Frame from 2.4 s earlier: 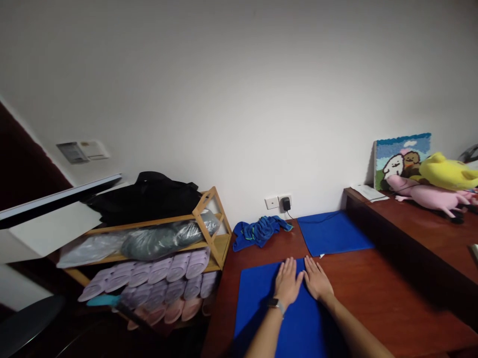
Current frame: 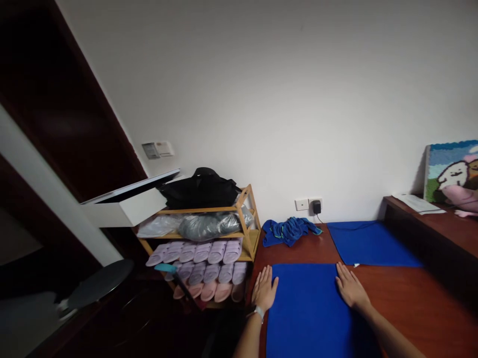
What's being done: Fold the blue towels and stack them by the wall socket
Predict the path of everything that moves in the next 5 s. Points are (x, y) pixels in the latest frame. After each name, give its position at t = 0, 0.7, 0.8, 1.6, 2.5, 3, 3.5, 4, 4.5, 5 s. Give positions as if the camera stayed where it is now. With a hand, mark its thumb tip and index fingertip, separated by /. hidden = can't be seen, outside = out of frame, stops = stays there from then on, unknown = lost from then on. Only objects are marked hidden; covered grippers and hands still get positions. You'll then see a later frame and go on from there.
left hand: (277, 277)/(272, 266) (282, 271)/(278, 260) (315, 280)/(311, 265) (286, 289)/(276, 276) (358, 316)/(353, 292) (285, 306)/(273, 288) (289, 304)/(278, 286) (341, 332)/(333, 305) (286, 331)/(275, 308) (301, 322)/(294, 303)
right hand: (336, 277)/(335, 264) (337, 283)/(338, 270) (338, 283)/(338, 270) (339, 283)/(339, 269) (346, 308)/(341, 287) (345, 301)/(345, 285) (353, 325)/(351, 303) (354, 327)/(352, 305) (354, 329)/(353, 306) (356, 344)/(355, 319)

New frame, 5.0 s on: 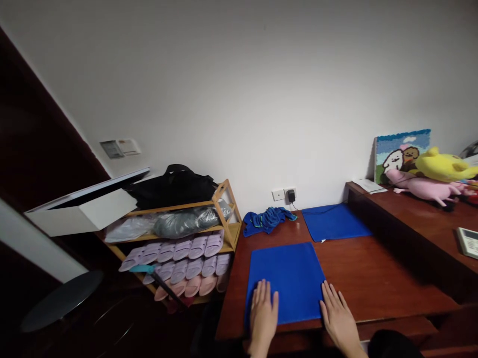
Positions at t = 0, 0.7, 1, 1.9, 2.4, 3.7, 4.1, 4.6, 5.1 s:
left hand: (275, 294)/(270, 281) (257, 315)/(247, 296) (255, 318)/(247, 301) (287, 282)/(278, 270) (264, 285)/(255, 273) (261, 271)/(253, 262) stops
right hand: (320, 303)/(320, 284) (321, 302)/(320, 285) (316, 284)/(316, 269) (315, 281)/(314, 268) (313, 270)/(312, 258) (312, 268)/(312, 256) (312, 268)/(313, 256) (311, 268)/(312, 256) (311, 260)/(310, 250)

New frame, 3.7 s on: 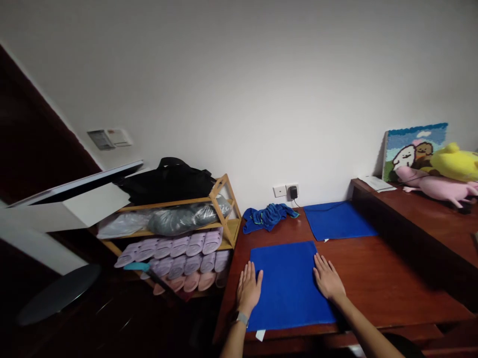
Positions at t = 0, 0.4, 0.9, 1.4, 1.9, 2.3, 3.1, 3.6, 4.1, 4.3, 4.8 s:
left hand: (261, 271)/(252, 261) (262, 272)/(253, 262) (261, 272)/(252, 262) (261, 271)/(252, 262) (258, 272)/(251, 262) (313, 250)/(310, 241) (258, 260)/(252, 251) (256, 259)/(250, 251) (320, 271)/(314, 258) (300, 274)/(293, 260) (263, 287)/(254, 273)
right hand: (314, 268)/(314, 256) (314, 268)/(315, 256) (314, 268)/(314, 256) (313, 260)/(312, 249) (307, 250)/(308, 240) (308, 254)/(305, 241) (308, 251)/(309, 241) (312, 265)/(313, 253) (314, 268)/(310, 254) (314, 264)/(311, 252) (315, 273)/(314, 259)

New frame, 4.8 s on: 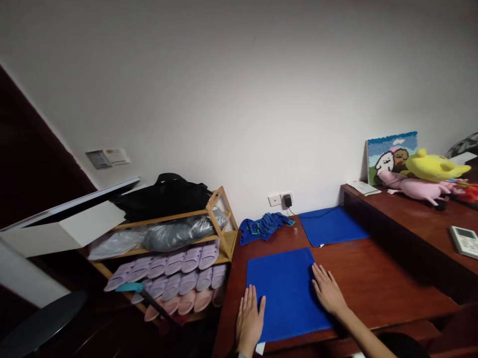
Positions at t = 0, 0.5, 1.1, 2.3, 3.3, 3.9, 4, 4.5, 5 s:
left hand: (263, 299)/(254, 286) (262, 300)/(253, 286) (294, 294)/(286, 278) (262, 313)/(257, 293) (259, 294)/(250, 282) (258, 292)/(250, 281) (262, 284)/(253, 274) (289, 270)/(283, 259) (264, 275)/(256, 266)
right hand: (314, 280)/(312, 266) (317, 298)/(317, 282) (316, 297)/(315, 280) (309, 277)/(310, 264) (310, 276)/(310, 263) (304, 262)/(305, 251) stops

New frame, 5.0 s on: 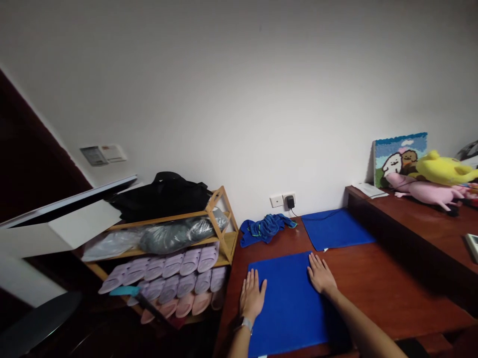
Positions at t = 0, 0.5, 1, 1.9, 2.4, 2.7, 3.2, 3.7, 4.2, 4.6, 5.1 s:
blue towel with white tag: (286, 298) (286, 298) (286, 298) (286, 298) (286, 298) (286, 298) (286, 298) (286, 298) (286, 298) (286, 298) (271, 310)
blue towel with white tag: hidden hidden hidden hidden hidden hidden (333, 228) (337, 231) (354, 280) (359, 287) (363, 287)
left hand: (266, 280)/(257, 270) (296, 271)/(291, 258) (264, 271)/(257, 263) (291, 262)/(284, 252) (273, 277)/(266, 266) (261, 287)/(252, 275) (250, 288)/(243, 275) (251, 287)/(245, 274) (249, 285)/(244, 272) (248, 337)/(251, 312) unknown

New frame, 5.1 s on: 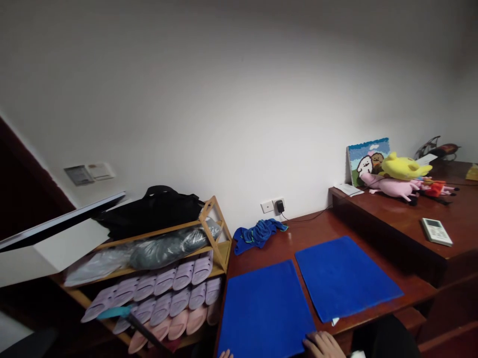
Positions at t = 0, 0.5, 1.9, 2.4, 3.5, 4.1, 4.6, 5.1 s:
blue towel with white tag: (265, 308) (264, 314) (341, 270) (341, 270) (338, 273) (336, 256) (325, 229) (325, 227)
right hand: (309, 353)/(300, 340) (324, 298)/(309, 288) (391, 283)/(385, 282) (392, 289)/(390, 289) (362, 280)/(359, 271) (327, 265)/(326, 253) (319, 234)/(321, 227) (317, 232)/(316, 228)

